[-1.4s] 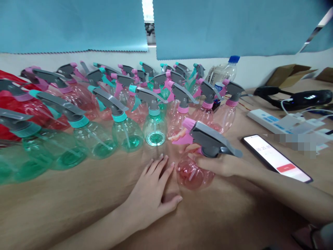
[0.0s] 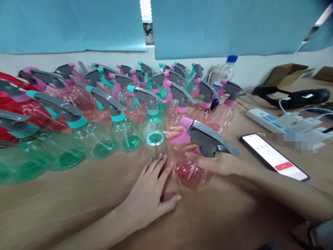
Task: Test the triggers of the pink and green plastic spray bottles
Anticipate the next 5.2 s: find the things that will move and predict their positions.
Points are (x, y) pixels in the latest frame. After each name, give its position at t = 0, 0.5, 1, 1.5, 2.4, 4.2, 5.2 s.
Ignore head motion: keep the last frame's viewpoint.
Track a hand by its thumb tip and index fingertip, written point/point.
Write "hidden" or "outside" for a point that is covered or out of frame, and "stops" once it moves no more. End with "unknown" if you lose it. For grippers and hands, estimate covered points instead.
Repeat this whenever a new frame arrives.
right hand: (190, 156)/(180, 158) (191, 156)/(189, 158) (193, 154)/(188, 151) (193, 155)/(191, 157) (192, 153)/(187, 155) unknown

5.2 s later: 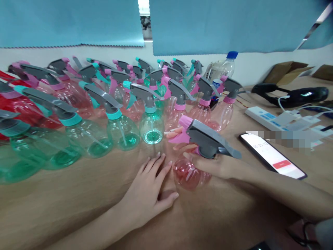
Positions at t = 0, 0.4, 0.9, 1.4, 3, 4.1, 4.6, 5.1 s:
pink spray bottle with grey and pink trigger head: (199, 156) (198, 155) (199, 155) (200, 156) (199, 154) (287, 101) (265, 102) (247, 103)
left hand: (175, 194)/(172, 166) (175, 194)/(172, 166) (176, 194)/(172, 166) (176, 194)/(172, 166) (175, 188)/(173, 159) (220, 164)/(219, 147) (223, 159)/(222, 143) (224, 159)/(222, 144)
right hand: (190, 156)/(169, 137) (189, 155)/(172, 144) (193, 157)/(186, 144) (191, 156)/(184, 147) (189, 179)/(187, 132) (272, 116)/(276, 99) unknown

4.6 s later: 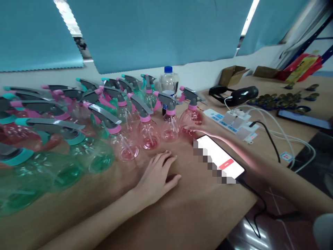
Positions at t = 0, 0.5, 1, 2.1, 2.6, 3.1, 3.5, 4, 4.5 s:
pink spray bottle with grey and pink trigger head: (202, 114) (191, 115) stops
green spray bottle with grey and teal trigger head: hidden hidden hidden outside outside hidden hidden (93, 237) (145, 189)
left hand: (178, 176)/(177, 159) (178, 176)/(177, 159) (149, 193)/(149, 175) unknown

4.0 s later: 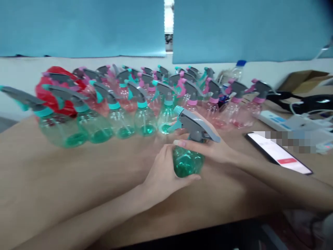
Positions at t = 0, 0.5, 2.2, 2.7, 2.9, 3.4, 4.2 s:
green spray bottle with grey and teal trigger head: (190, 149) (219, 138) (209, 128) (208, 127) (208, 128) (208, 129) (208, 131)
left hand: (200, 178)/(183, 144) (215, 174)/(204, 136) (185, 165)/(185, 147) stops
right hand: (178, 147)/(179, 125) (214, 131)/(202, 111) (205, 126)/(207, 122) (203, 127)/(190, 111) (194, 127)/(190, 112) (196, 128)/(188, 110) (196, 130)/(187, 109)

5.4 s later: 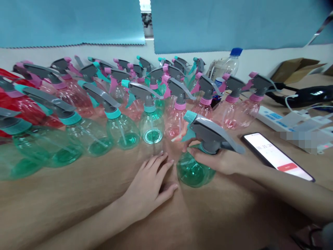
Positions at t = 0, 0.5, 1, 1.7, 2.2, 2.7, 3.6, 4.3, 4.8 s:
right hand: (193, 151)/(180, 144) (186, 149)/(170, 126) (187, 151)/(171, 126) (190, 148)/(179, 141) (189, 151)/(176, 141) (192, 148)/(191, 147) (189, 149)/(178, 141) (189, 148)/(188, 148) (191, 149)/(191, 149)

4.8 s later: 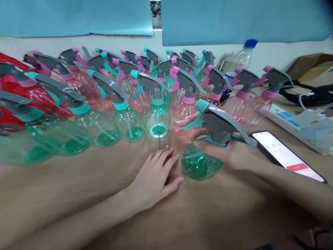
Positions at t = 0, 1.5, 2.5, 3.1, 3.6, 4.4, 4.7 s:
right hand: (200, 142)/(200, 142) (198, 143)/(195, 139) (197, 144)/(197, 139) (198, 146)/(192, 147) (201, 146)/(197, 142) (198, 145)/(186, 135) (197, 147)/(185, 127)

